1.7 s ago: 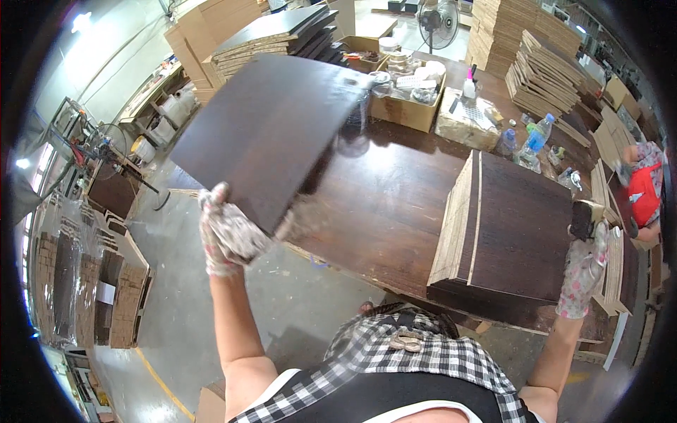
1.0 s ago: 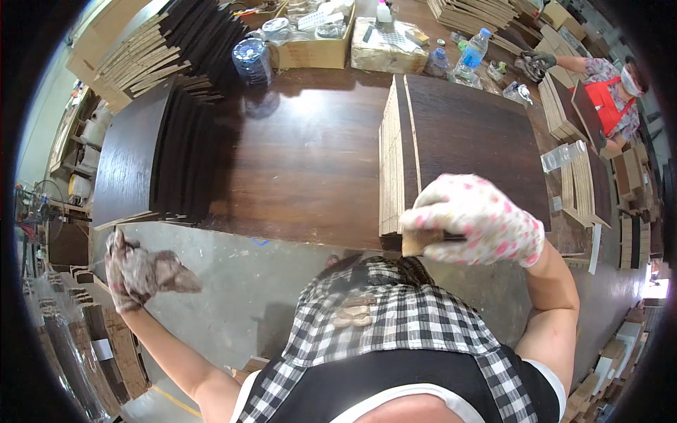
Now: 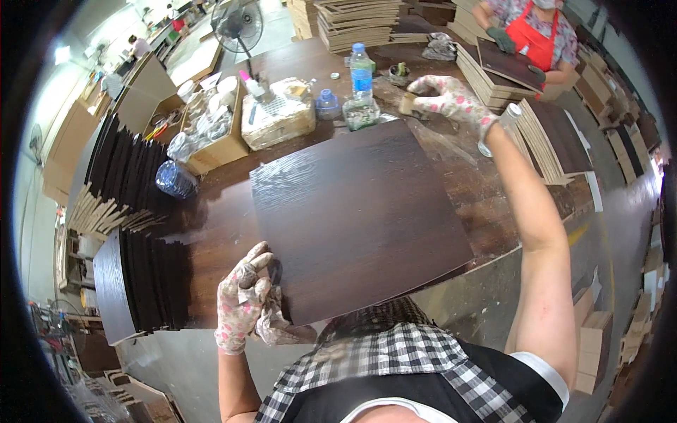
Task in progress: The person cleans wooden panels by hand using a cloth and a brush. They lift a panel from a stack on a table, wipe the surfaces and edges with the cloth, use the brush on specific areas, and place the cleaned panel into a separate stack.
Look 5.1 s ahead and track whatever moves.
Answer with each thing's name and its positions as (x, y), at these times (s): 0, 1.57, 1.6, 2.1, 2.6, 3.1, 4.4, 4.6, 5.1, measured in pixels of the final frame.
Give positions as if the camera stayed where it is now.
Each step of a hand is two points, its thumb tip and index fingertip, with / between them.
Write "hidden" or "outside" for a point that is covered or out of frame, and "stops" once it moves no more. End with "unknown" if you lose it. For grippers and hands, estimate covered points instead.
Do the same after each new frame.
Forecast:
stained white cloth: (277, 323) (235, 325) (232, 322) (377, 244) (430, 202) (462, 226) (316, 318) (309, 315) (146, 288)
small wooden brush: (413, 105) (461, 274) (481, 264) (428, 289) (438, 306) (395, 117) (503, 190) (551, 170) (457, 158)
dark brown wooden panel: (358, 217) (358, 217) (358, 217) (358, 217) (358, 217) (358, 217) (398, 212) (400, 194) (240, 246)
left hand: (268, 278)/(267, 258) (201, 287)/(214, 273) (196, 284)/(211, 270) (372, 256)/(405, 230) (414, 210)/(429, 185) (446, 295)/(478, 270) (315, 286)/(326, 259) (314, 287)/(331, 267) (140, 247)/(141, 218)
right hand: (413, 102)/(411, 90) (459, 280)/(481, 262) (484, 267)/(505, 251) (444, 295)/(421, 264) (452, 308)/(427, 285) (399, 126)/(390, 104) (516, 192)/(511, 176) (571, 132)/(543, 108) (475, 159)/(471, 124)

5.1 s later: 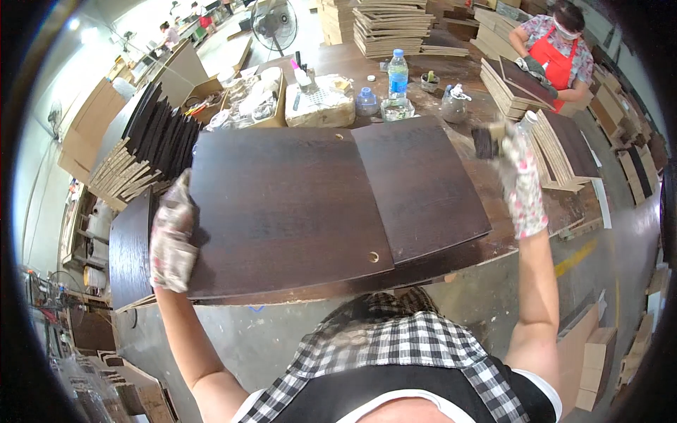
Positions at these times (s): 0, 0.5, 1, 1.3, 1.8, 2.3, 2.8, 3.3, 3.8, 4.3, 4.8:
stained white cloth: (180, 238) (309, 255) (321, 254) (329, 252) (315, 249) (309, 246) (320, 239) (323, 239) (303, 244) (266, 296) (249, 248)
small wooden brush: (489, 141) (434, 113) (292, 147) (421, 108) (470, 157) (498, 221) (328, 293) (367, 274) (491, 223) (312, 193) (383, 184)
dark brown wooden panel: (286, 209) (386, 199) (385, 203) (394, 194) (402, 192) (402, 194) (401, 192) (404, 192) (391, 199) (397, 198) (397, 198)
left hand: (186, 192)/(188, 168) (316, 222)/(299, 190) (322, 218)/(310, 189) (329, 215)/(327, 192) (319, 207)/(320, 186) (312, 209)/(317, 182) (326, 203)/(332, 180) (325, 202)/(333, 180) (299, 199)/(301, 179) (236, 265)/(244, 255) (233, 227)/(231, 190)
right hand: (504, 139)/(499, 115) (441, 113)/(437, 96) (298, 144)/(289, 129) (423, 108)/(416, 98) (479, 161)/(476, 141) (503, 232)/(512, 202) (331, 311)/(329, 279) (366, 289)/(375, 255) (497, 233)/(504, 203) (313, 200)/(311, 187) (397, 182)/(380, 164)

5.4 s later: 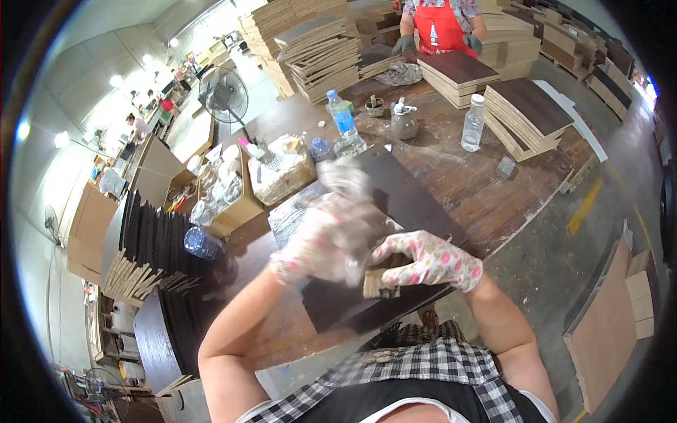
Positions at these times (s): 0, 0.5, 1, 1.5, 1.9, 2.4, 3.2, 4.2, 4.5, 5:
stained white cloth: (347, 201) (415, 211) (423, 241) (269, 314) (271, 331) (276, 348) (227, 403) (204, 383) (209, 381) (261, 370)
small wooden brush: (381, 283) (389, 293) (436, 169) (415, 156) (356, 227) (407, 272) (392, 236) (331, 264) (302, 278) (270, 238)
dark brown wooden panel: (365, 235) (365, 235) (365, 235) (365, 235) (327, 259) (318, 278) (196, 324) (154, 341) stops
left hand: (361, 246)/(369, 215) (408, 220)/(420, 188) (410, 310)/(433, 287) (258, 325)/(254, 311) (259, 290)/(265, 283) (269, 312)/(272, 304) (192, 378)/(190, 371) (187, 379)/(165, 363) (187, 377)/(170, 367) (237, 366)/(232, 359)
right hand: (382, 282)/(371, 259) (395, 290)/(378, 275) (455, 159)/(439, 144) (421, 152)/(416, 142) (362, 227)/(349, 200) (414, 281)/(402, 254) (404, 238)/(388, 206) (340, 264)/(319, 239) (316, 279)/(293, 262) (274, 239)/(267, 232)

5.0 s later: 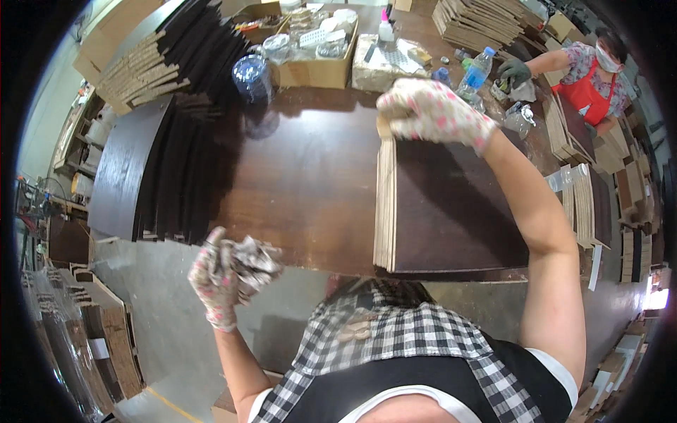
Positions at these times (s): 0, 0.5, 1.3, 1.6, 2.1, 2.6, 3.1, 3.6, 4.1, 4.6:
stained white cloth: (252, 264) (334, 244) (377, 223) (371, 214) (307, 227) (415, 213) (490, 238) (507, 267) (404, 228) (317, 214)
small wooden brush: (386, 125) (511, 117) (535, 244) (535, 269) (421, 272) (546, 255) (548, 259) (550, 242) (506, 237) (537, 231)
dark brown wooden panel: (460, 206) (460, 206) (460, 206) (460, 206) (460, 206) (460, 206) (460, 206) (460, 206) (461, 196) (458, 191)
left hand: (223, 246)/(221, 234) (309, 217)/(312, 200) (369, 179)/(379, 172) (361, 173)/(370, 164) (277, 192)/(288, 182) (417, 177)/(418, 139) (496, 223)/(521, 203) (509, 270)/(538, 245) (434, 278)/(463, 244) (305, 171)/(310, 157)
right hand: (392, 129)/(386, 115) (512, 115)/(506, 102) (543, 249)/(541, 230) (532, 272)/(551, 261) (411, 282)/(441, 254) (546, 264)/(562, 248) (550, 264)/(562, 248) (557, 248)/(560, 232) (522, 245)/(518, 207) (549, 239)/(549, 213)

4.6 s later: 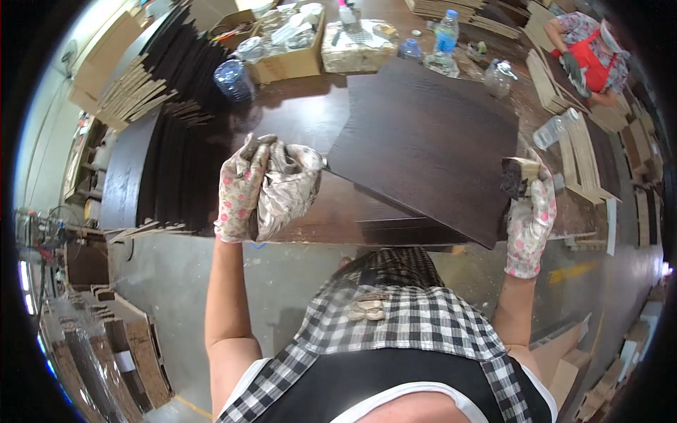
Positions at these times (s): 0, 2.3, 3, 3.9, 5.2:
stained white cloth: (286, 188) (328, 200) (343, 204) (317, 204) (471, 157)
small wooden brush: (519, 176) (396, 237) (396, 248) (508, 225) (515, 214)
dark brown wooden panel: (428, 148) (429, 156) (442, 161) (407, 161) (419, 147)
left hand: (268, 150)/(273, 138) (342, 167)/(348, 128) (343, 176)/(372, 147) (333, 164)/(322, 125) (477, 157)/(506, 140)
right hand: (533, 181)/(530, 154) (405, 246)/(403, 208) (403, 264)/(405, 231) (505, 240)/(521, 212) (527, 220)/(507, 194)

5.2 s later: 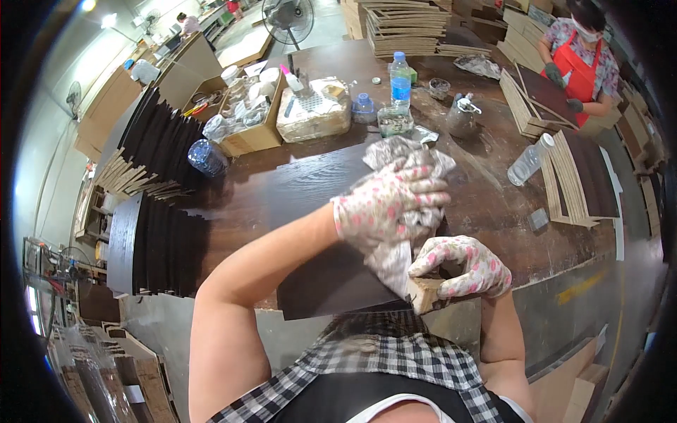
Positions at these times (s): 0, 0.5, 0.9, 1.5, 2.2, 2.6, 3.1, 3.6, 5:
stained white cloth: (402, 227) (379, 158) (429, 234) (385, 258) (388, 260) (309, 290) (262, 261) (247, 312) (234, 332)
small wooden brush: (425, 293) (426, 289) (507, 199) (290, 149) (277, 166) (266, 290) (447, 243) (408, 242) (274, 241)
dark brown wooden panel: (354, 227) (354, 227) (354, 227) (354, 227) (354, 227) (354, 227) (356, 231) (314, 247) (126, 246)
left hand: (410, 225)/(441, 203) (360, 138)/(368, 128) (425, 317)/(450, 291) (381, 318)/(404, 301) (404, 312)/(420, 292) (366, 316)/(376, 297) (249, 225)/(257, 221) (254, 272)/(256, 268) (208, 303)/(216, 308)
right hand: (439, 299)/(418, 273) (444, 291)/(420, 267) (526, 200)/(514, 168) (295, 149)/(290, 135) (272, 171)/(279, 155) (272, 293)/(260, 266) (455, 246)/(460, 220) (417, 246)/(416, 218) (276, 246)/(272, 233)

